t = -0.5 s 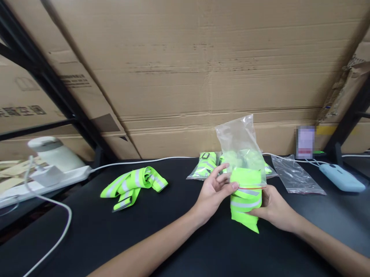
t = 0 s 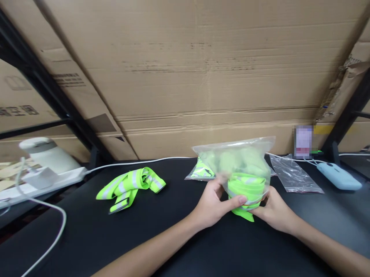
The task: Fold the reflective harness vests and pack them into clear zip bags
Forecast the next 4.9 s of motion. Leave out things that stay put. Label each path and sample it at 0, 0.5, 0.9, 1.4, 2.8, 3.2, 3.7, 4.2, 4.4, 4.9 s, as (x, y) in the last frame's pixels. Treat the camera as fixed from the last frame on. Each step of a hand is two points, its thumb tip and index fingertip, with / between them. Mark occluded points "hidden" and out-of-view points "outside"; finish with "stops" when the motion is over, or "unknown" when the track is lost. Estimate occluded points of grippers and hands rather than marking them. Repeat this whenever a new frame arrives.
folded neon green reflective vest: (246, 192) (244, 189) (244, 192) (244, 207) (249, 235) (260, 231) (252, 208) (249, 238) (249, 233) (246, 221)
clear zip bag: (238, 165) (242, 170) (240, 191) (249, 216) (252, 236) (260, 232) (252, 209) (250, 237) (250, 232) (246, 220)
left hand: (246, 197)/(244, 175) (246, 204)/(244, 187) (243, 204)/(243, 187) (240, 207)/(244, 194) (237, 197)/(241, 193) (237, 190)/(237, 195) (228, 185)/(226, 188) (235, 189)/(232, 191) (232, 186)/(229, 178) (232, 182)/(230, 186)
right hand: (241, 210)/(238, 191) (243, 207)/(243, 177) (245, 206)/(242, 184) (249, 212)/(237, 190) (248, 198)/(247, 197) (248, 187)/(247, 184) (252, 198)/(251, 192) (245, 188)/(257, 207) (247, 184)/(247, 197) (252, 179)/(245, 182)

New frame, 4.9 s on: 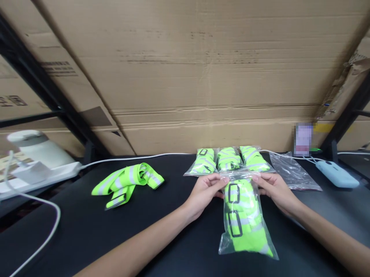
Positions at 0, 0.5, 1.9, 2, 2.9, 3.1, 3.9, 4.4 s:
folded neon green reflective vest: (245, 218) (248, 219) (249, 231) (249, 234) (250, 239) (250, 240) (249, 242) (247, 242)
clear zip bag: (246, 217) (248, 219) (250, 230) (249, 233) (251, 237) (251, 238) (250, 240) (248, 240)
left hand: (232, 179)/(230, 183) (231, 178)/(229, 183) (234, 182)/(229, 191) (235, 183)/(231, 192) (241, 192)/(234, 201) (241, 193)/(232, 203) (243, 195)/(239, 202) (245, 196)/(242, 200)
right hand: (252, 176)/(245, 179) (251, 176)/(245, 181) (250, 181)/(249, 188) (249, 182)/(249, 189) (243, 191)/(242, 197) (243, 194)/(242, 199) stops

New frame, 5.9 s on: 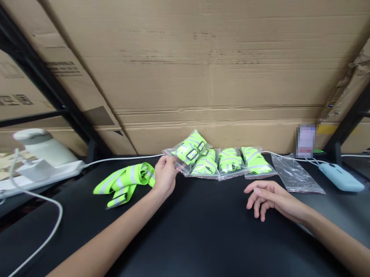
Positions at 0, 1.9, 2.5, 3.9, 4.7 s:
folded neon green reflective vest: (191, 148) hidden (174, 159) stops
clear zip bag: (188, 152) hidden (171, 162) stops
neon green reflective harness vest: (126, 182) (183, 152) (232, 149) (256, 168) (231, 182)
left hand: (180, 157)/(173, 163) (174, 135)/(172, 144) (226, 143)/(233, 137) unknown
right hand: (252, 190)/(245, 194) (229, 163)/(223, 159) (243, 145)/(238, 138) (246, 125)/(244, 115) (252, 153)/(254, 150)

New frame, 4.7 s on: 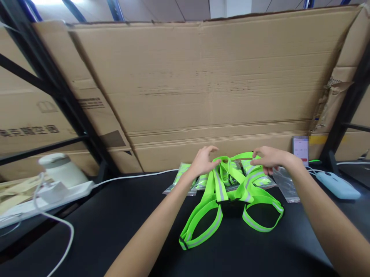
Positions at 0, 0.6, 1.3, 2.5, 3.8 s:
neon green reflective harness vest: (232, 194) (233, 194) (229, 177) (232, 175) (240, 217)
left hand: (221, 162)/(219, 151) (225, 178)/(229, 171) (188, 116)/(183, 114) (209, 127)/(186, 92) (224, 161)/(215, 140)
right hand: (251, 165)/(253, 162) (256, 162)/(256, 158) (277, 113)/(264, 111) (268, 120)/(284, 86) (245, 142)/(249, 138)

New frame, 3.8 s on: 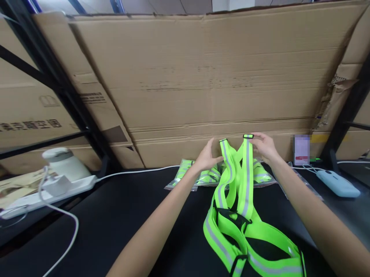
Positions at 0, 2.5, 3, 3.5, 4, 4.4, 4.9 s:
neon green reflective harness vest: (240, 212) (243, 212) (239, 211) (235, 202) (241, 219) (237, 194) (233, 182)
left hand: (225, 157)/(215, 137) (232, 212)/(234, 194) (230, 217)/(234, 196) (225, 208)/(235, 191) (228, 276)/(243, 231) (220, 212)/(222, 200) (197, 184)/(193, 181)

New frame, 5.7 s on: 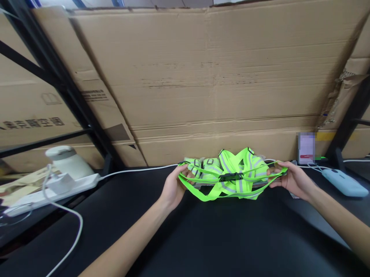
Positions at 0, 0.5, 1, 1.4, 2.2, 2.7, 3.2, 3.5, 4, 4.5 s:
neon green reflective harness vest: (234, 176) (236, 177) (233, 173) (233, 172) (237, 180) (240, 192) (241, 198) stops
left hand: (189, 164)/(183, 175) (191, 166)/(187, 173) (186, 164)/(185, 168) (183, 166)/(187, 162) (199, 169)/(196, 168) (215, 183)/(215, 177) (228, 203)/(229, 197) (231, 211)/(233, 200) (231, 220)/(239, 209) (232, 222)/(240, 212)
right hand: (277, 162)/(277, 168) (275, 161)/(283, 180) (275, 168)/(269, 162) (272, 167)/(267, 161) (273, 168)/(261, 170) (266, 175)/(268, 194) (257, 206)/(256, 232) (250, 214)/(250, 238) (249, 202)/(250, 222) (245, 214)/(264, 223)

